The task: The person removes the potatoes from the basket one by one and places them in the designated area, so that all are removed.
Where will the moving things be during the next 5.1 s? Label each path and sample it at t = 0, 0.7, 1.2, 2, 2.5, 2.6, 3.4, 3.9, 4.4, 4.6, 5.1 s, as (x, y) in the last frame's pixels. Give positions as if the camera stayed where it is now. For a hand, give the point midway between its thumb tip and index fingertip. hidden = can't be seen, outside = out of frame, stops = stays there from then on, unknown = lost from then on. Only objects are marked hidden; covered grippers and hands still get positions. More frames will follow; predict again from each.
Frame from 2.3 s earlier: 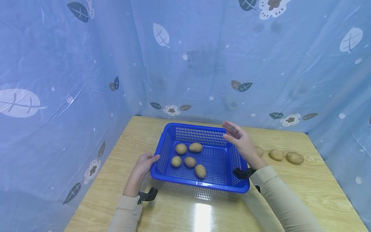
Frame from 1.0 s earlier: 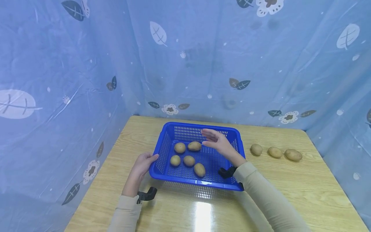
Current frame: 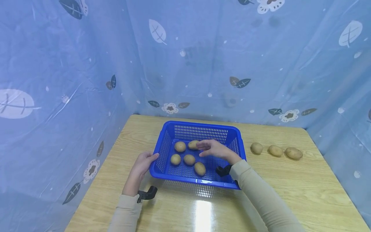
oval potato: (200, 169) (200, 169) (200, 169) (200, 169) (199, 170) (200, 170) (199, 168) (199, 160) (202, 150) (204, 146) (211, 140)
right hand: (199, 151) (201, 161) (201, 165) (201, 170) (200, 172) (201, 172) (200, 170) (199, 163) (202, 152) (204, 148) (211, 141)

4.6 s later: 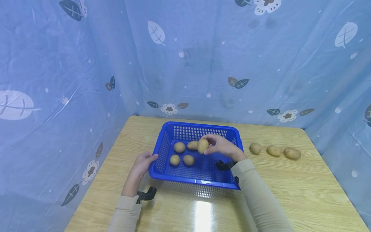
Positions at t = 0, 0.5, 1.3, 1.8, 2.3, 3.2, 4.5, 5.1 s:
oval potato: (203, 146) (210, 140) (234, 132) (251, 131) (269, 134) (286, 144) hidden (309, 160)
right hand: (203, 148) (210, 141) (235, 132) (252, 132) (270, 134) (289, 145) unknown

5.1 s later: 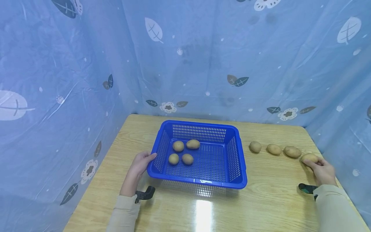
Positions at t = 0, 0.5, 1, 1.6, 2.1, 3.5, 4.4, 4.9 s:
right hand: (309, 158) (309, 157) (311, 158) (311, 158) (312, 158) (311, 138) (278, 126) (266, 126)

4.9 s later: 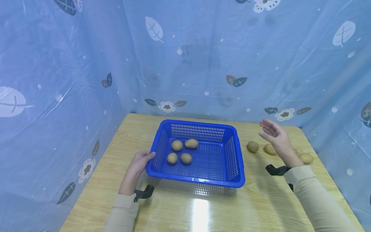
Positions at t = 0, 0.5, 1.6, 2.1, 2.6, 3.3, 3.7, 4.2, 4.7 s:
right hand: (264, 126) (255, 126) (222, 125) (209, 125) (201, 125) (195, 129) (194, 134) (193, 139) (190, 142)

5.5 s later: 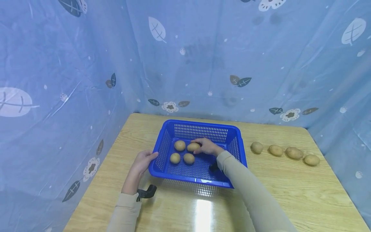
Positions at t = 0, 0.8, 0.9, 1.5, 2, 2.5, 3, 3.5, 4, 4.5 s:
oblong potato: (194, 148) (195, 142) (195, 141) (195, 135) (199, 129) (205, 125) (218, 121) (237, 120) (255, 127) (260, 141)
right hand: (193, 148) (193, 144) (193, 144) (193, 136) (196, 128) (202, 124) (216, 120) (235, 118) (254, 124) (260, 139)

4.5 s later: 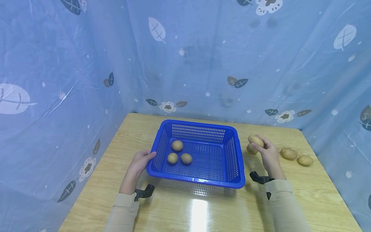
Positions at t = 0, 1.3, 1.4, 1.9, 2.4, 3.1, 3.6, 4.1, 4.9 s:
oblong potato: (256, 141) (253, 159) (253, 159) stops
right hand: (256, 139) (254, 156) (254, 157) (253, 158) (253, 159) (256, 158) (262, 156) (262, 150) (256, 140)

